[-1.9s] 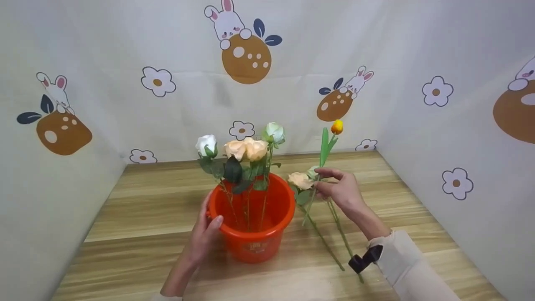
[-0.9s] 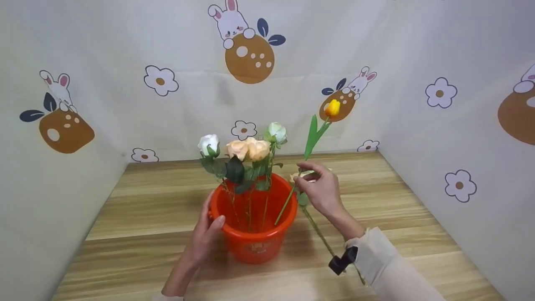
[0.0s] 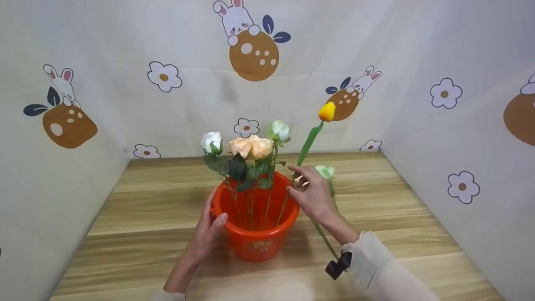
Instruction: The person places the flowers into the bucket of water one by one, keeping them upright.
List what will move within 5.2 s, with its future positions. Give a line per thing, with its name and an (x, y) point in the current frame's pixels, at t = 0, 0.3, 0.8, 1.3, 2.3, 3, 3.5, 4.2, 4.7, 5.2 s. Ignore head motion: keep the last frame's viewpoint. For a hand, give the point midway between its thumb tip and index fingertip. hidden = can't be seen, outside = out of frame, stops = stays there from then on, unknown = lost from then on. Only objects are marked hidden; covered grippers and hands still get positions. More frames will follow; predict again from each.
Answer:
yellow-orange tulip: (301, 160) (301, 162) (296, 167) (295, 170) (288, 171) (285, 172) (282, 174) (278, 182) stops
right hand: (285, 179) (284, 180) (281, 184) (280, 186) (276, 189) (273, 191) (274, 192) (289, 188) (316, 192) (333, 202)

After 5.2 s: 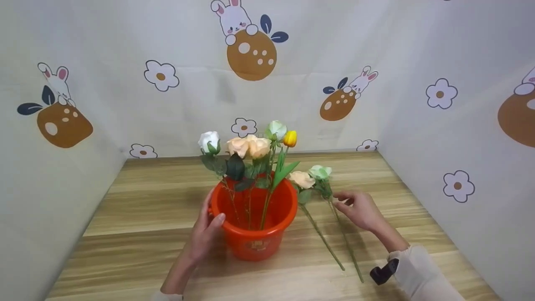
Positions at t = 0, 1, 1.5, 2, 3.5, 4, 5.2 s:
open pale green rose: (336, 213) (335, 211) (336, 207) (339, 200) (349, 171) (344, 163) (303, 155)
right hand: (331, 202) (331, 224) (334, 221) (338, 217) (337, 179) (331, 169) (288, 171)

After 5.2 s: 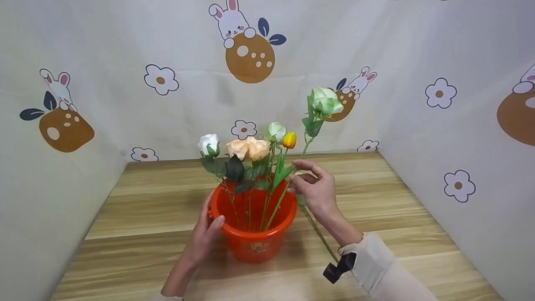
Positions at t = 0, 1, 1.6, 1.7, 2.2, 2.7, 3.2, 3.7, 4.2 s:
open pale green rose: (302, 156) (272, 158) (255, 161) (253, 161) (234, 165) (221, 175) (213, 181) stops
right hand: (287, 173) (259, 181) (246, 184) (244, 185) (229, 194) (222, 208) (220, 214) stops

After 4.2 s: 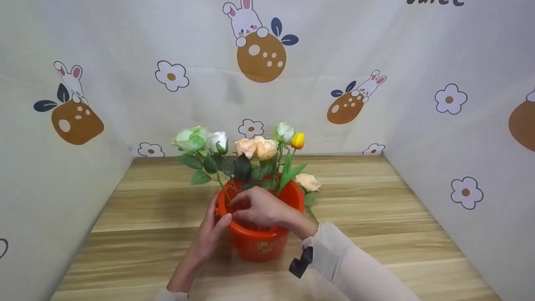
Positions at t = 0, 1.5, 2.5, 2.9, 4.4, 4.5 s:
right hand: (229, 214) (303, 178) (317, 191) (317, 202) (312, 224) (315, 223)

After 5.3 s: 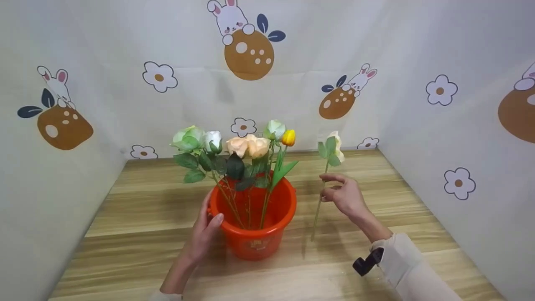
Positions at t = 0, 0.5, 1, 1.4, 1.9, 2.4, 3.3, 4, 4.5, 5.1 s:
peach rose: (325, 176) (331, 169) (328, 161) (317, 157) (306, 163) (301, 167) (294, 174) (292, 181) stops
right hand: (318, 187) (325, 170) (321, 162) (308, 164) (297, 170) (292, 173) (282, 189) (279, 194) (275, 200) (288, 192)

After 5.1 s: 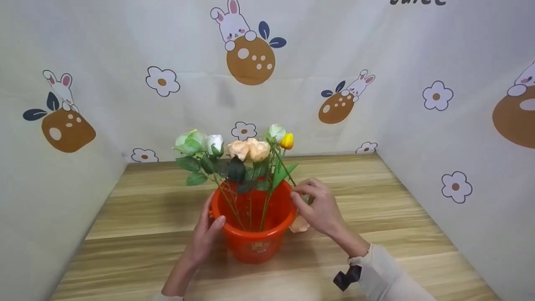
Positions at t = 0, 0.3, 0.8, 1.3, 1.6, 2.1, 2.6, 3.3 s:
peach rose: (293, 184) (293, 184) (295, 188) (290, 196) (290, 186) (300, 180) (293, 176) (295, 180)
right hand: (289, 195) (303, 187) (294, 197) (295, 184) (295, 176) (299, 175) (283, 190) (282, 194)

